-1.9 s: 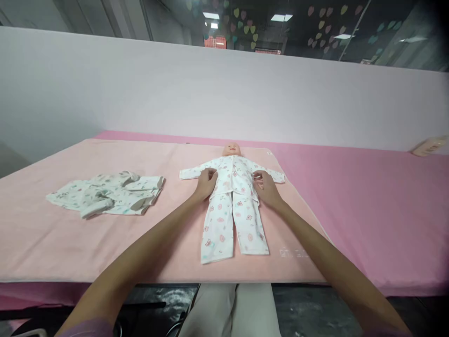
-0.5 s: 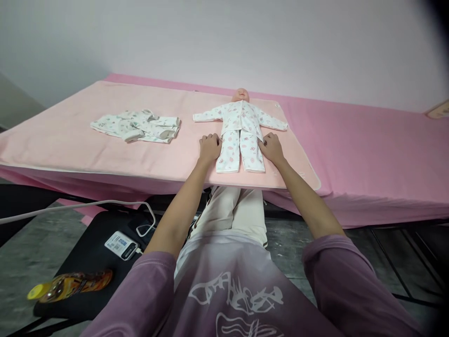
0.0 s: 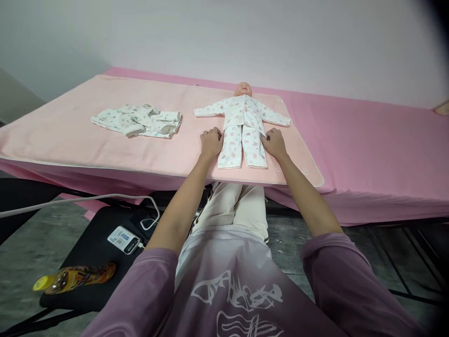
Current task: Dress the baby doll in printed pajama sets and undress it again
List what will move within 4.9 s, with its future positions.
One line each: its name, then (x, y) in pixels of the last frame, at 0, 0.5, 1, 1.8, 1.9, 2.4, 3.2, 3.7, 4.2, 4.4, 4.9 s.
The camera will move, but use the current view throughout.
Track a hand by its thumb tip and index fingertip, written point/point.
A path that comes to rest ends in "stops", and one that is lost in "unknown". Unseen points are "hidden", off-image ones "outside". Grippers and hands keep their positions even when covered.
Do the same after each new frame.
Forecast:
left hand: (224, 134)/(223, 136) (224, 132)/(223, 136) (222, 110)/(222, 116) (241, 107)/(239, 112) (241, 107)/(240, 111) (241, 107)/(240, 111) (244, 99)/(238, 100) (244, 98)/(237, 101) (244, 97)/(235, 99) stops
right hand: (261, 135)/(267, 141) (260, 136)/(267, 142) (262, 118)/(264, 118) (242, 107)/(244, 114) (243, 107)/(244, 113) (244, 107)/(244, 113) (242, 100)/(246, 103) (242, 99)/(245, 104) (243, 102)/(248, 104) (243, 101)/(245, 102) (244, 96)/(246, 100)

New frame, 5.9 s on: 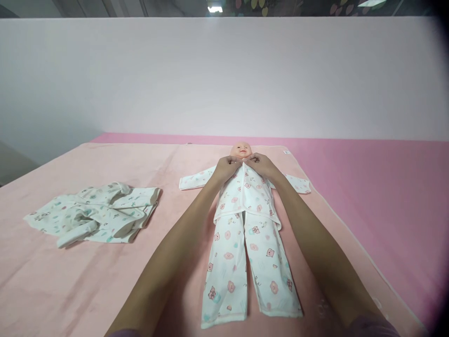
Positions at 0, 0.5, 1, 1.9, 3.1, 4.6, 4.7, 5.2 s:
pink-printed white pajama top: (244, 190) (245, 191) (244, 190) (248, 202) (252, 219) stops
pink-printed white pajama pants: (247, 260) (247, 260) (247, 260) (247, 260) (253, 277) (258, 330) (259, 333) outside
left hand: (244, 162)/(241, 164) (244, 162)/(241, 163) (242, 160)/(240, 163) (183, 198)/(179, 204) (240, 212)/(231, 198) (244, 236)/(241, 226) (244, 238)/(242, 230) (246, 287)/(237, 242)
right hand: (244, 161)/(247, 163) (245, 162)/(248, 163) (246, 161)/(246, 164) (311, 202)/(317, 208) (255, 217)/(261, 204) (267, 281)/(265, 233) (265, 279)/(265, 236) (273, 305)/(265, 246)

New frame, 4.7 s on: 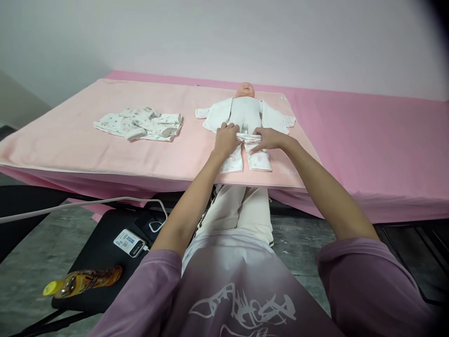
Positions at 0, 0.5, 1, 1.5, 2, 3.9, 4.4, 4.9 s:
pink-printed white pajama pants: (246, 152) (245, 154) (245, 155) (246, 158) (245, 167) (271, 58) (191, 82) (116, 159)
left hand: (240, 140)/(240, 135) (240, 161)/(236, 139) (239, 163)/(234, 143) (239, 161)/(233, 150) (240, 166)/(233, 161) unknown
right hand: (251, 155)/(253, 139) (253, 164)/(253, 143) (255, 170)/(253, 144) (254, 169)/(259, 156) (255, 166)/(261, 165) outside (274, 77)/(279, 54) (257, 120)/(258, 119)

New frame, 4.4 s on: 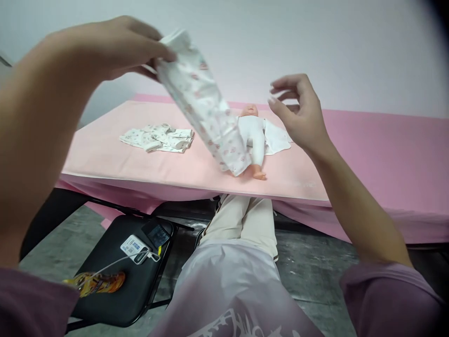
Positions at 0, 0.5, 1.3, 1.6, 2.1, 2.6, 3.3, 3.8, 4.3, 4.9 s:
baby doll with white cloth body: (253, 133) (253, 133) (249, 136) (249, 138) (253, 136) (255, 136) (252, 131) (250, 136) (247, 137) (242, 133)
pink-printed white pajama top: (257, 137) (257, 137) (245, 132) (247, 130) (246, 131) (245, 131) (251, 135) (251, 136) (250, 136) (248, 140)
pink-printed white pajama pants: (205, 105) (135, 167) stops
left hand: (163, 40)/(165, 64) (123, 135)/(113, 147) (231, 128)/(230, 122) (229, 128)/(230, 123) (225, 125)/(228, 124) (230, 125)/(229, 126) (250, 123)/(254, 119) (266, 129)/(266, 125) (260, 130)/(260, 116) (254, 120)/(252, 113)
right hand: (271, 103)/(275, 87) (260, 135)/(261, 134) (236, 125)/(236, 123) (232, 131)/(232, 128) (242, 121)/(244, 115) (246, 119)/(248, 112) (266, 129)/(263, 122) (268, 131)/(266, 127) (272, 132)/(267, 126) (275, 135)/(274, 130)

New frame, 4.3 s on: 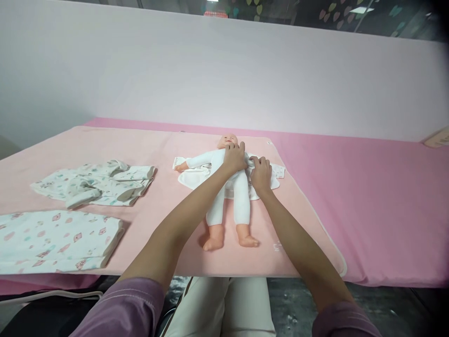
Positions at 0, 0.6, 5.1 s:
baby doll with white cloth body: (228, 172) (221, 170) (359, 187)
left hand: (244, 165)/(243, 149) (234, 155)/(231, 147) unknown
right hand: (258, 168)/(251, 160) (262, 170)/(260, 163) (274, 190)/(281, 191)

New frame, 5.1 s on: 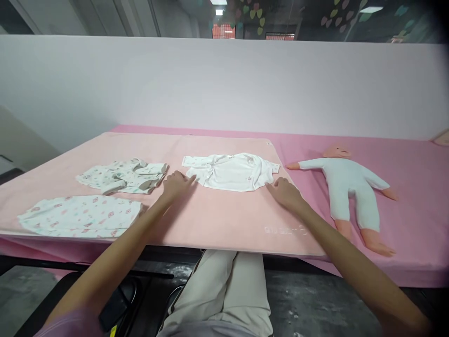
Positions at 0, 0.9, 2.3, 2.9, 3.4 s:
pink-printed white pajama top: (233, 173) (230, 172) (232, 203) (228, 197) (213, 168)
right hand: (267, 183)/(275, 185) (270, 179)/(272, 181) (250, 179)/(251, 178) (243, 173)/(245, 170) (255, 131)/(268, 144)

